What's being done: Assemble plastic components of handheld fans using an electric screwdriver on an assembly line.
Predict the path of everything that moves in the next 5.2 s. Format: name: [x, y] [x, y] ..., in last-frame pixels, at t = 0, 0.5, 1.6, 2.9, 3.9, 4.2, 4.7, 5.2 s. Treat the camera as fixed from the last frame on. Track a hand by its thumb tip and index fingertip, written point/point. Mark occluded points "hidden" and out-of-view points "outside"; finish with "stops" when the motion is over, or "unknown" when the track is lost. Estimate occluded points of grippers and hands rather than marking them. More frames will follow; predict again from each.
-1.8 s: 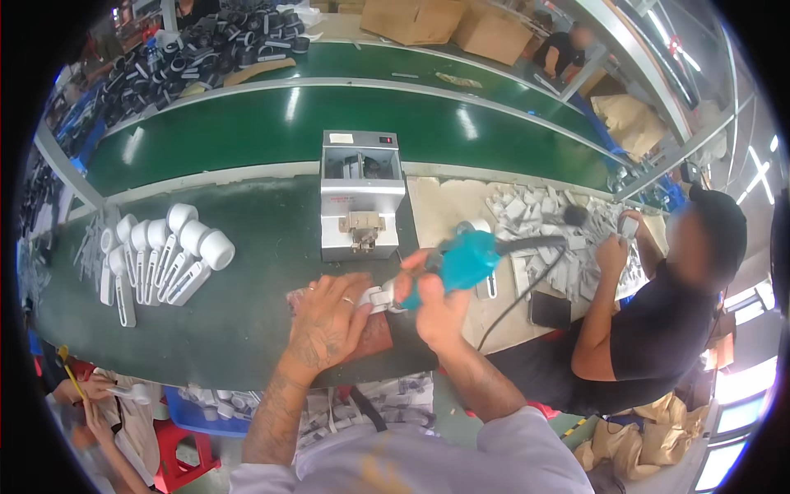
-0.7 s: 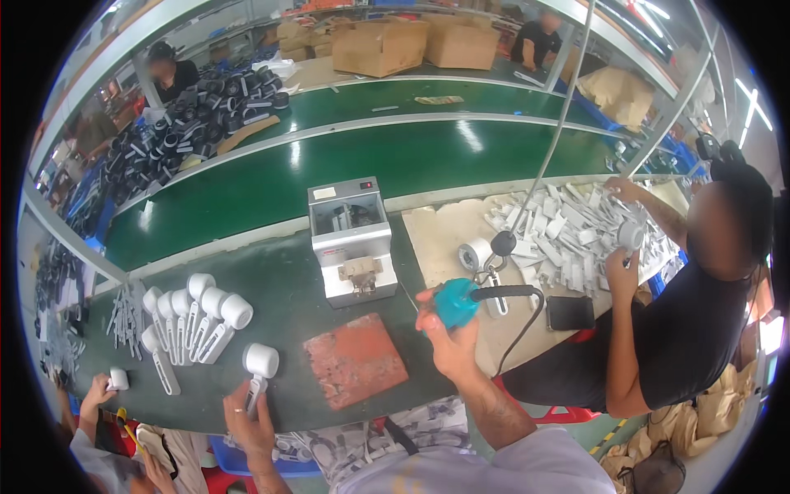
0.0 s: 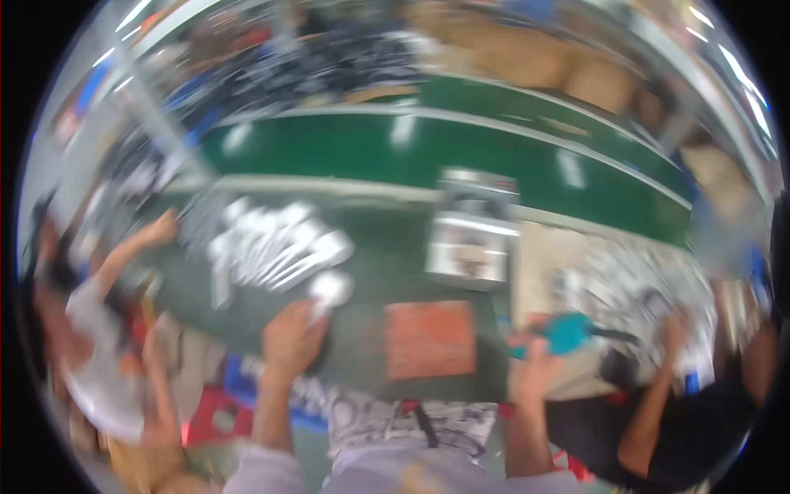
teal electric screwdriver: [559, 335] [577, 349] [585, 389] [522, 238] [542, 279] [548, 256] [525, 225] [552, 295]
white handheld fan: [321, 300] [208, 279] [202, 286] stops
white handheld fan: [576, 305] [576, 305] [573, 290] [477, 326] stops
left hand: [324, 320]/[315, 303] [214, 289]/[206, 287] [576, 309]/[564, 297] [475, 339]/[475, 311] [478, 339]/[472, 314] [481, 336]/[475, 309] [477, 337]/[472, 311] [470, 330]/[473, 310]
right hand: [537, 332]/[533, 320] [565, 350]/[556, 326] [562, 395]/[569, 368] [503, 235]/[488, 237] [521, 284]/[505, 281] [525, 254]/[507, 243] [504, 227]/[489, 228] [530, 303]/[512, 284]

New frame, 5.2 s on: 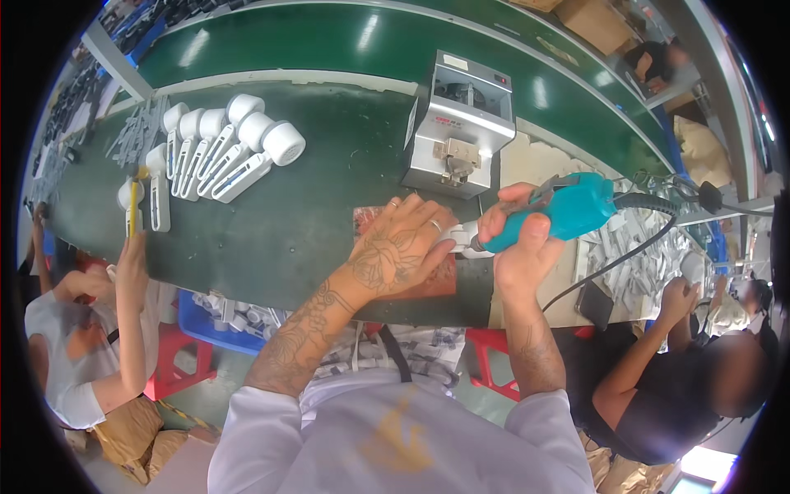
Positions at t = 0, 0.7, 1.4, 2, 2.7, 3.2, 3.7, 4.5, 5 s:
teal electric screwdriver: [558, 212] [544, 214] [567, 315] [569, 336] [586, 321] [546, 124] [551, 153] [536, 169] [540, 125]
white handheld fan: [454, 237] [449, 236] [131, 206] [141, 202] stops
white handheld fan: hidden hidden hidden [577, 232] [498, 242] [453, 231] stops
left hand: [445, 244]/[448, 221] [440, 245]/[444, 221] [141, 228]/[126, 216] [547, 235]/[536, 209] [481, 252]/[483, 235] [450, 246]/[450, 215] [451, 244]/[447, 215] [452, 245]/[444, 217] [442, 235]/[444, 213]
right hand: [535, 218]/[505, 193] [524, 217]/[495, 209] [569, 330]/[536, 294] [549, 354]/[530, 306] [578, 338]/[542, 289] [526, 117]/[495, 107] [515, 143]/[494, 139] [508, 165]/[486, 172] [509, 115]/[490, 113]

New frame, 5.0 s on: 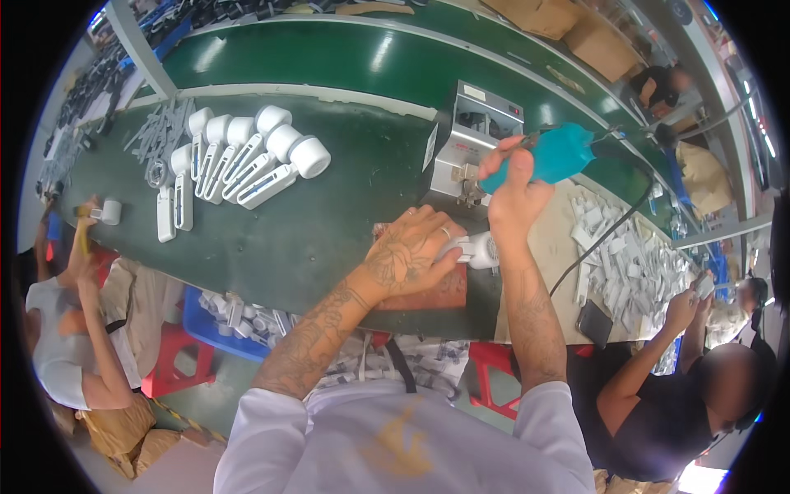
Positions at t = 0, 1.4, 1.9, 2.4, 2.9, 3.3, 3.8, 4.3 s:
teal electric screwdriver: [547, 158] [549, 218] [612, 211] [559, 206] [566, 208] [550, 198] [547, 196] [533, 184]
white handheld fan: [462, 251] [464, 247] [480, 275] [218, 218] [141, 225] [211, 164] [206, 180] [206, 180]
left hand: [455, 252]/[457, 233] [457, 253]/[460, 233] [447, 285]/[462, 269] [184, 246]/[175, 231] [162, 232]/[148, 227] [184, 182]/[174, 175] [181, 183]/[174, 177] [236, 180]/[220, 152]
right hand: [520, 149]/[504, 145] [527, 220]/[504, 219] [593, 191]/[575, 179] [544, 192]/[542, 184] [558, 195]/[550, 186] [530, 192]/[535, 182] [530, 191]/[535, 180] [521, 182]/[534, 175]

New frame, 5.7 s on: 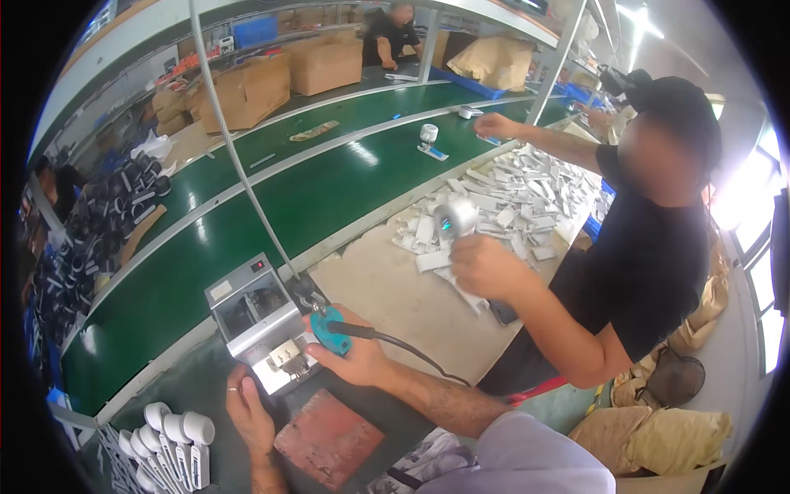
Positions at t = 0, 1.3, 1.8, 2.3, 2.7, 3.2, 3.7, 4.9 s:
teal electric screwdriver: [330, 330] [311, 331] [441, 362] [467, 360] [451, 372] [306, 338] [284, 319] [323, 337]
white handheld fan: hidden [454, 308] [454, 308] [418, 329] [338, 448] [308, 455] [297, 450] [297, 448]
left hand: [246, 379]/[246, 368] [219, 396]/[230, 409] [409, 299]/[400, 287] [423, 317]/[404, 313] [369, 410]/[359, 399] [354, 417]/[332, 397] [345, 412]/[325, 392] [347, 410]/[325, 393]
right hand: [311, 348]/[311, 321] [304, 351]/[306, 318] [420, 389]/[423, 364] [442, 385]/[439, 357] [442, 390]/[416, 360] [281, 362]/[273, 335] [265, 338]/[268, 334] [302, 353]/[302, 353]

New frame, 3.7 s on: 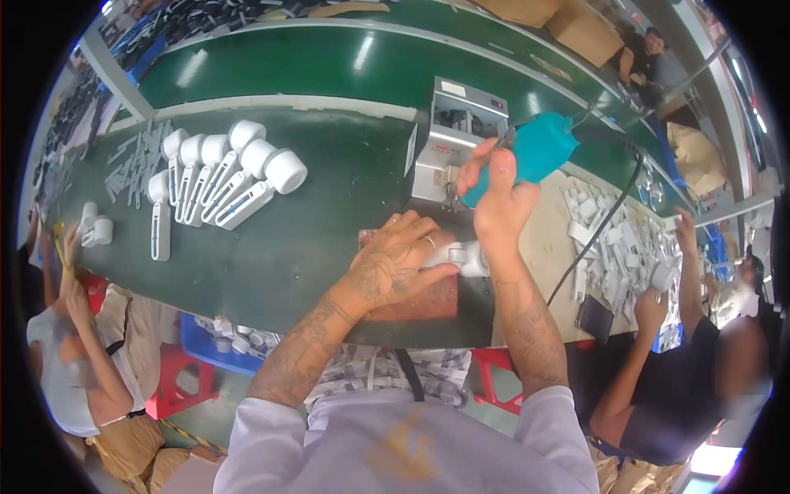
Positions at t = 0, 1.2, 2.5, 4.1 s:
teal electric screwdriver: [528, 153] [539, 194] [546, 231] [544, 330]
white handheld fan: [449, 256] [447, 256] [452, 257] [136, 237]
left hand: [452, 270]/[447, 240] [452, 270]/[447, 240] [444, 264]/[451, 238] [137, 255]/[128, 244]
right hand: [508, 148]/[484, 151] [519, 188]/[491, 191] [529, 232]/[497, 219] [522, 348]/[505, 308]

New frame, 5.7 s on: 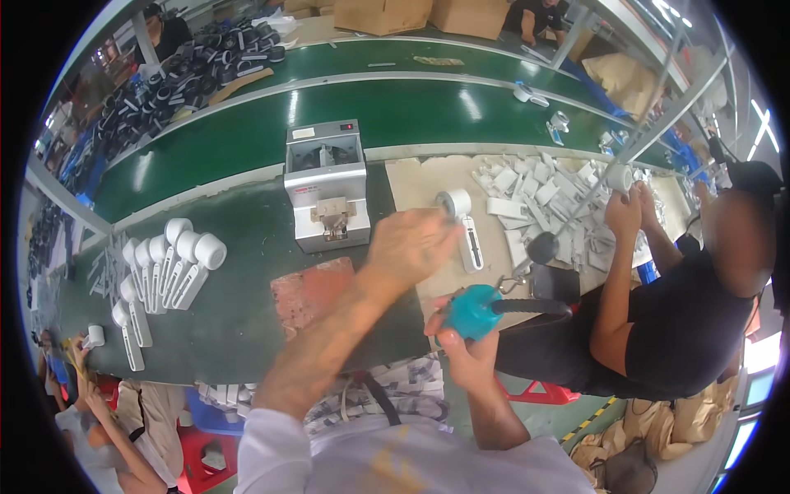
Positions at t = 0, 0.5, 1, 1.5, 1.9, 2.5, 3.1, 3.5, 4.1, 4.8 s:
teal electric screwdriver: [472, 312] [494, 314] [426, 261] [406, 251] [399, 247] [408, 228] [353, 159] [378, 199] [370, 205] [351, 165]
white handheld fan: [463, 226] [438, 249] [352, 293] [349, 296] [354, 295] [351, 291] [345, 282] stops
left hand: [456, 233]/[434, 229] [435, 261]/[428, 244] [361, 305]/[354, 286] [363, 304]/[351, 285] [364, 305]/[348, 289] [358, 298]/[353, 280] [358, 296]/[347, 265] [358, 296]/[347, 269] [361, 297]/[342, 277] [352, 292]/[345, 268]
right hand: [437, 335]/[446, 299] [464, 329]/[468, 297] [418, 284]/[382, 242] [387, 268]/[370, 230] [379, 268]/[365, 228] [404, 227]/[371, 216] [326, 166]/[326, 174] [348, 203]/[342, 202] [341, 218]/[343, 221] [319, 176]/[322, 174]

